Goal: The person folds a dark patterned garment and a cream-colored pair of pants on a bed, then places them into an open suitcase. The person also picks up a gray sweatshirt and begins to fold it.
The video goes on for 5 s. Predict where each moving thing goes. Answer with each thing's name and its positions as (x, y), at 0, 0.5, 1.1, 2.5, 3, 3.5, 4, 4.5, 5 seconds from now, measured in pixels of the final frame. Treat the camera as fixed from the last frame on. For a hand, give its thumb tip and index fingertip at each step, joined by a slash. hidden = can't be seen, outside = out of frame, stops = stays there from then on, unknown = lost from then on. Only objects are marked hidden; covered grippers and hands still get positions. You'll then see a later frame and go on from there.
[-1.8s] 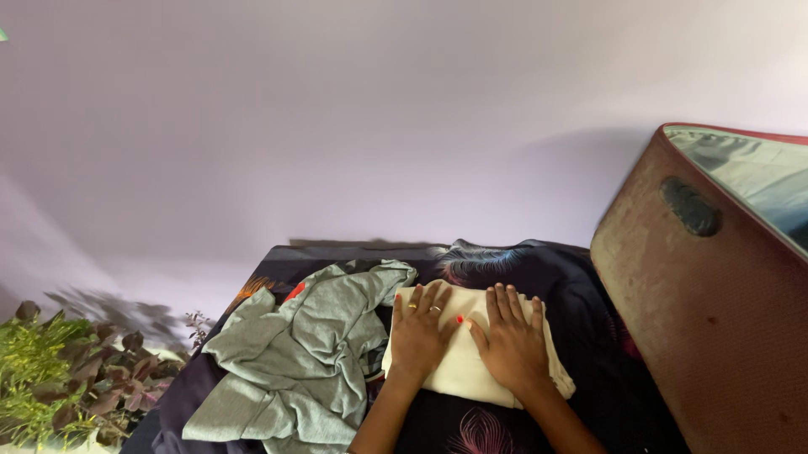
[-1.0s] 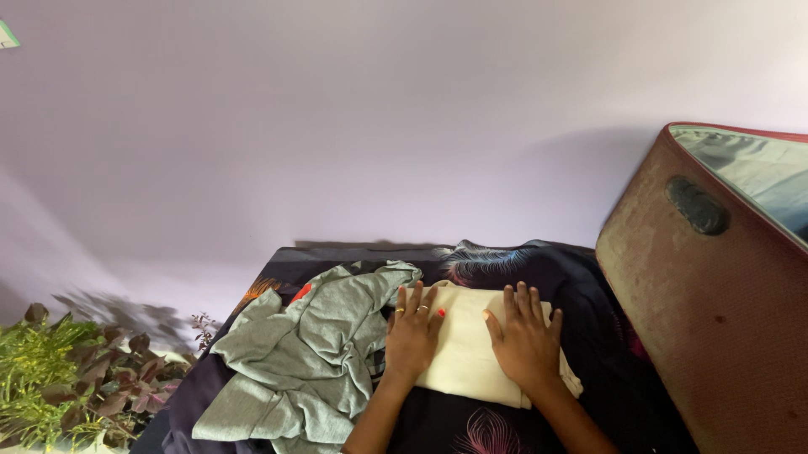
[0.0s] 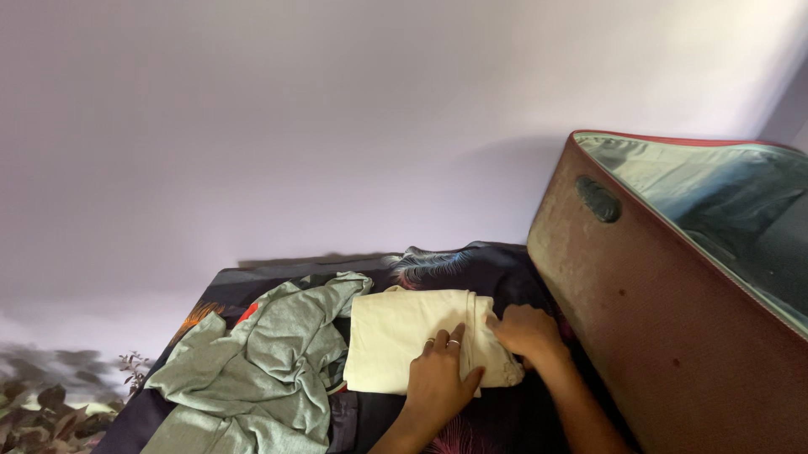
left hand: (481, 372)/(458, 325) (462, 356)/(460, 321) (462, 357)/(454, 314) (381, 323)/(352, 309) (390, 324)/(370, 316) (393, 319)/(362, 299) (391, 323)/(372, 295) (363, 301)/(378, 311) (379, 319)/(370, 308)
right hand: (488, 320)/(512, 334) (490, 351)/(490, 338) (484, 364)/(496, 342) (455, 316)/(486, 284) (459, 316)/(478, 300) (460, 312)/(473, 302) (473, 297)/(467, 299) (465, 310)/(472, 292) (475, 314)/(473, 285)

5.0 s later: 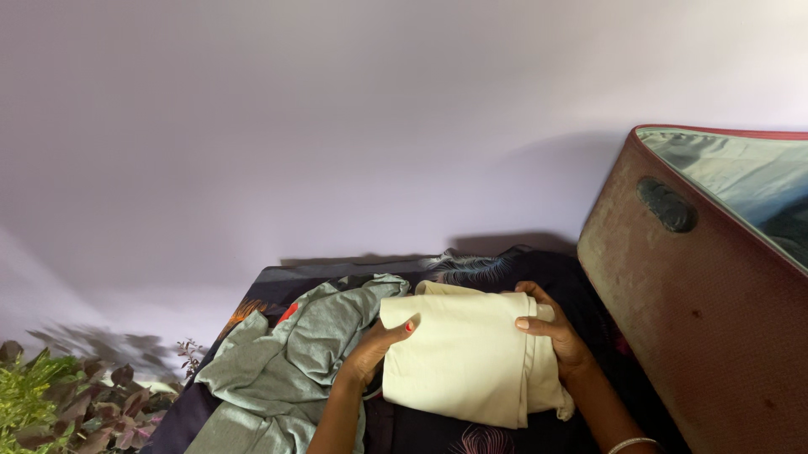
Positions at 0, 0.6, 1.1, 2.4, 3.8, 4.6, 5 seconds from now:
cream folded pants: (471, 356) (469, 355) (467, 353) (462, 315) outside outside outside
left hand: (416, 323)/(406, 308) (422, 322)/(408, 320) (424, 320)/(417, 321) (399, 294)/(407, 303) outside outside outside
right hand: (519, 322)/(517, 290) (507, 317)/(517, 300) (505, 309)/(512, 303) (497, 271)/(508, 248) outside outside outside

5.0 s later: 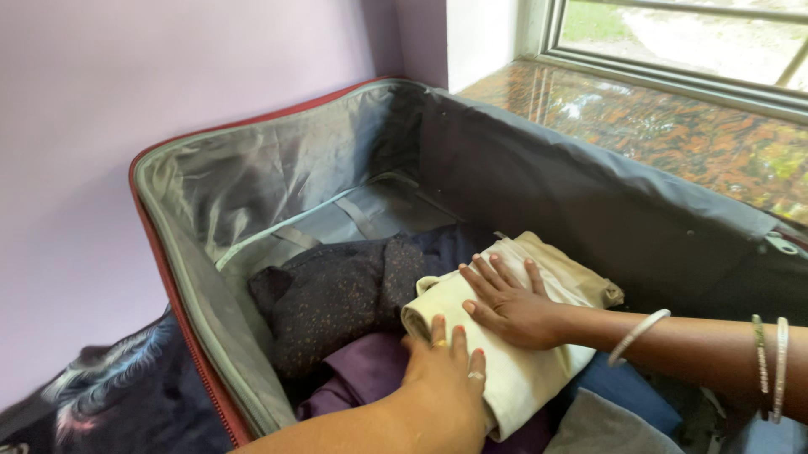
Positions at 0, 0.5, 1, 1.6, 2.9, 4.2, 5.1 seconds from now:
cream folded pants: (515, 330) (567, 359) (567, 359) hidden hidden hidden hidden
left hand: (478, 419)/(476, 349) (515, 414)/(528, 280) outside/(419, 234) outside outside outside outside
right hand: (465, 307)/(461, 266) (485, 343)/(448, 285) (387, 363)/(340, 254) outside outside outside outside

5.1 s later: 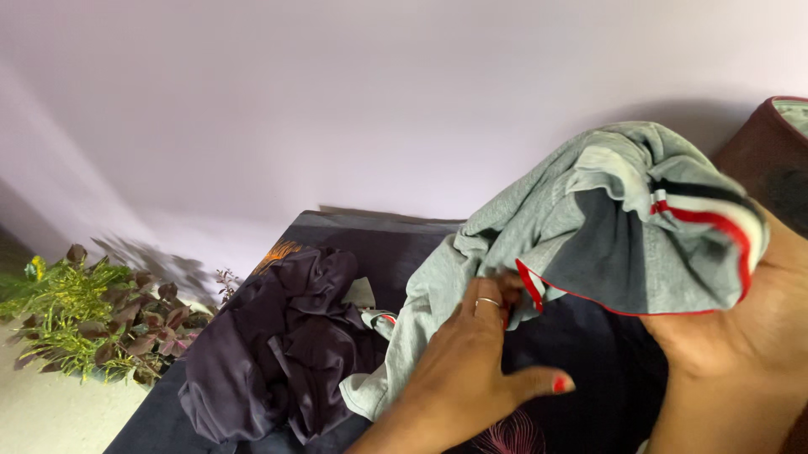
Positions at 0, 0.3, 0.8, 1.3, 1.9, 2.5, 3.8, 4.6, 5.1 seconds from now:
gray sweatshirt with red trim: (562, 240) (578, 255) (527, 340) (472, 347) (516, 369) (457, 343) (445, 304) (417, 280) (338, 301)
left hand: (569, 382)/(513, 290) (499, 312)/(493, 284) (443, 285)/(451, 276) (433, 271)/(454, 266) (475, 361)/(482, 292) (416, 282)/(432, 266) (422, 251)/(419, 224) (289, 209)/(317, 204) (237, 223)/(266, 206)
right hand: (735, 199)/(667, 187) (748, 218)/(696, 205) (674, 209)/(689, 209) (525, 317)/(516, 259) (553, 306)/(551, 291) (520, 321)/(516, 297) (509, 355)/(472, 279) (489, 360)/(457, 333) (403, 438)/(398, 421)

